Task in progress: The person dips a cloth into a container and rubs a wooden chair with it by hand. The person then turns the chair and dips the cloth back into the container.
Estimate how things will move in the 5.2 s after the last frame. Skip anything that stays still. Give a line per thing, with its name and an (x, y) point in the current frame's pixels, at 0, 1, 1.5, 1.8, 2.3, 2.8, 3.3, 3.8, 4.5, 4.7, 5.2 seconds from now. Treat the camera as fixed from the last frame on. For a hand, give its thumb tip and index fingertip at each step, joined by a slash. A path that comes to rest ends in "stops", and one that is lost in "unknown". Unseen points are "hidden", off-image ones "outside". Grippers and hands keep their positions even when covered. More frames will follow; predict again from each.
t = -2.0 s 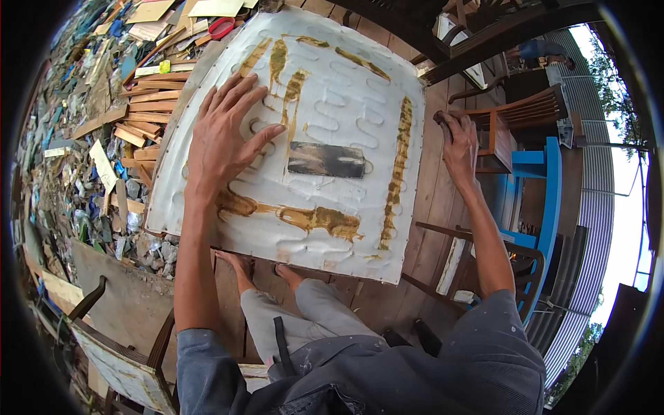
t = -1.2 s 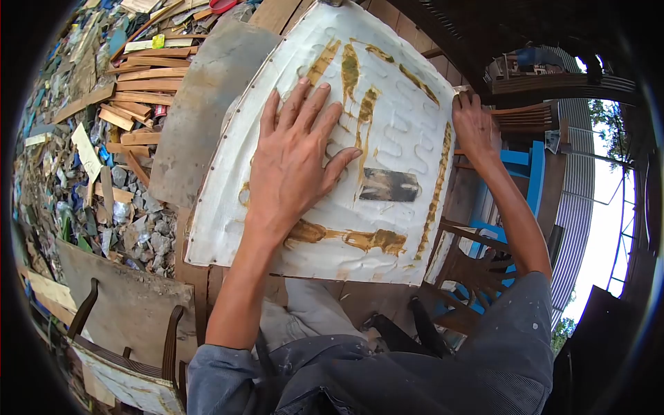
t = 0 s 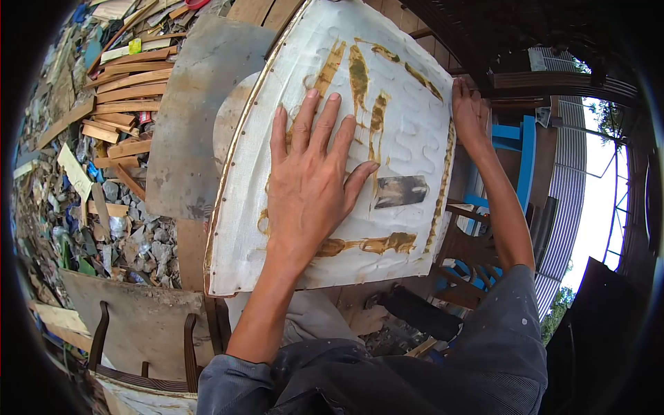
dark wooden chair with white covered seat: (358, 145) (369, 144) (396, 153) (400, 152) stops
small dark stained cloth: (464, 81) (471, 115) (480, 124) (474, 111) (471, 100) (471, 101) (468, 107) (469, 111) (464, 100) (467, 101) (471, 98)
right hand: (463, 101)/(459, 82) (474, 138)/(471, 112) (477, 121)/(478, 114) (471, 107)/(472, 103) (465, 92)/(467, 94) (465, 96)/(469, 101) (462, 101)/(466, 105) (467, 104)/(470, 105) (457, 97)/(463, 100) (460, 99)/(466, 101) (462, 95)/(468, 97)

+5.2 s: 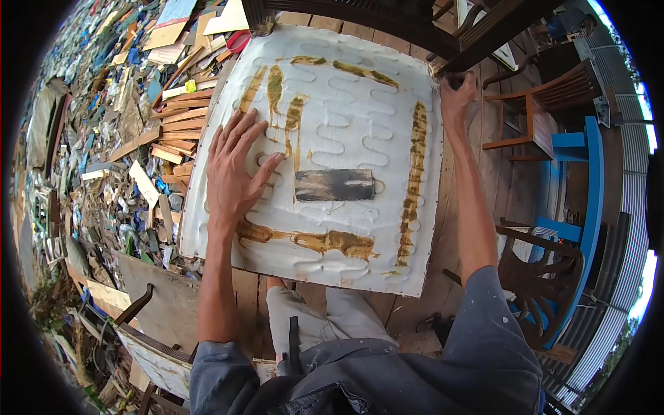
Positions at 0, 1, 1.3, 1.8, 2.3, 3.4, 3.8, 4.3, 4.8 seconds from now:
dark wooden chair with white covered seat: (327, 147) (294, 144) (311, 129) (319, 127) (321, 129) (269, 133) (273, 123) stops
small dark stained cloth: (454, 79) (290, 37) (269, 24) (279, 22) (293, 23) (248, 32) (255, 29) (263, 29) (265, 25)
right hand: (442, 79)/(452, 79) (289, 35)/(291, 30) (266, 30)/(270, 18) (272, 23)/(275, 16) (280, 21)/(283, 16) (258, 45)/(246, 35) (266, 41)/(251, 32) (276, 37)/(256, 30) (277, 37)/(261, 28)

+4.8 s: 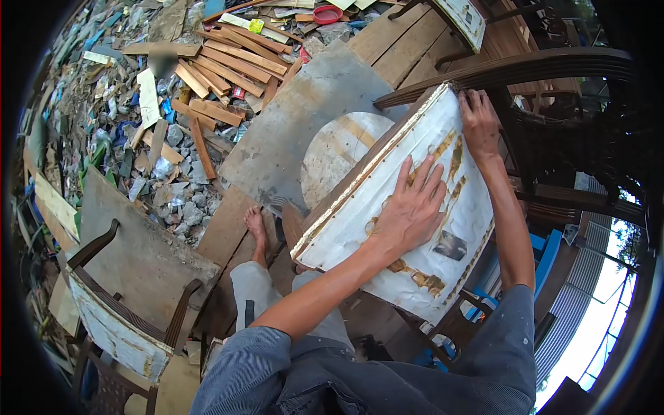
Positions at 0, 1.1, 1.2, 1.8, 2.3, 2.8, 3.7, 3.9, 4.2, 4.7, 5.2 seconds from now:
dark wooden chair with white covered seat: (456, 189) (457, 186) (457, 185) (461, 188) (446, 197) (448, 205) stops
small dark stained cloth: (470, 94) (463, 75) (457, 79) (451, 62) (490, 118) (473, 322) hidden hidden hidden (416, 378) (396, 394)
right hand: (470, 111)/(466, 93) (464, 85)/(458, 75) (461, 81)/(454, 73) (447, 74)/(448, 72) (488, 137)/(484, 127) (470, 323)/(472, 317) (429, 362)/(431, 357) (425, 366)/(427, 361) (419, 371)/(421, 366) (414, 379)/(417, 374) (398, 391)/(402, 388)

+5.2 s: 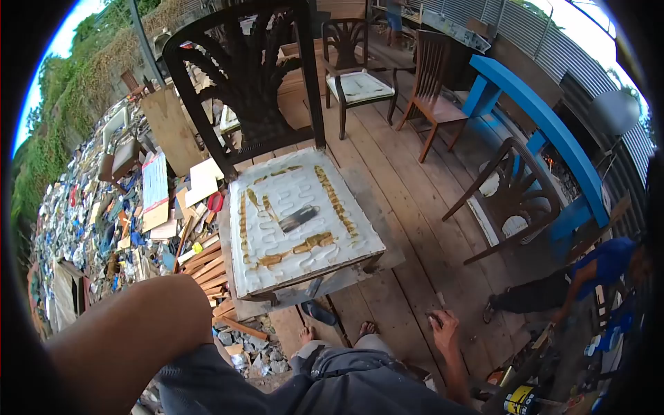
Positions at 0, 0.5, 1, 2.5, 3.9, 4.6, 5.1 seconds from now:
small dark stained cloth: (435, 317) (399, 351) (398, 384) (411, 397) (456, 389) (464, 335) (408, 269)
right hand: (431, 314)/(430, 308) (394, 351)/(399, 342) (395, 384)/(402, 376) (415, 397)/(416, 390) (462, 385)/(461, 378) (466, 330)/(465, 327) (407, 263)/(407, 260)

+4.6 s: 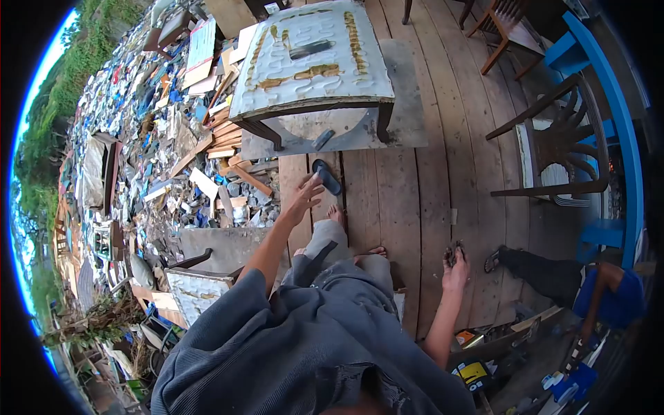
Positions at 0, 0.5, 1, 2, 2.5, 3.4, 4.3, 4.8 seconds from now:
dark wooden chair with white covered seat: (303, 44) (310, 48) (313, 58) (310, 68) (308, 46) stops
small dark stained cloth: (453, 254) (423, 148) (386, 132) (384, 133) (442, 205) (431, 197) (408, 290) (410, 291)
left hand: (314, 176)/(314, 175) (281, 101)/(294, 100) (284, 92)/(291, 90) (283, 93)/(294, 90) (305, 145)/(313, 153) (296, 219)/(295, 222) (317, 184)/(313, 178) (339, 189)/(333, 176)
right hand: (458, 249)/(458, 244) (424, 141)/(425, 139) (389, 99)/(390, 96) (393, 101)/(394, 98) (444, 199)/(444, 198) (429, 191)/(431, 186) (412, 284)/(413, 282) (415, 286)/(416, 284)

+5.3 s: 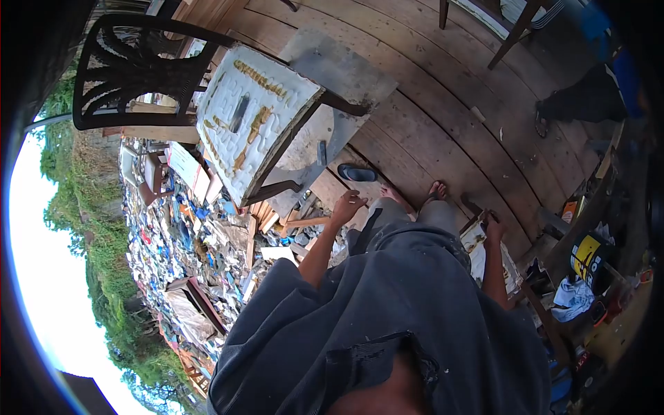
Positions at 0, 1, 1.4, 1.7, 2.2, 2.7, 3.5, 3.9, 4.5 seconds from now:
small dark stained cloth: (488, 218) (467, 239) (457, 256) (454, 256) (451, 256) (449, 258) (433, 274) (431, 265) (430, 264)
left hand: (366, 200)/(357, 193) (336, 216)/(332, 209) (335, 209)/(333, 203) (333, 204)/(330, 199) (332, 209)/(329, 204) (333, 203)/(330, 197) (351, 104)/(343, 97) stops
right hand: (488, 213)/(489, 209) (464, 233)/(467, 229) (454, 248)/(458, 246) (451, 248)/(455, 246) (449, 249)/(453, 246) (447, 251)/(450, 248) (435, 269)/(438, 265) (432, 261)/(435, 256) (431, 260)/(434, 255)

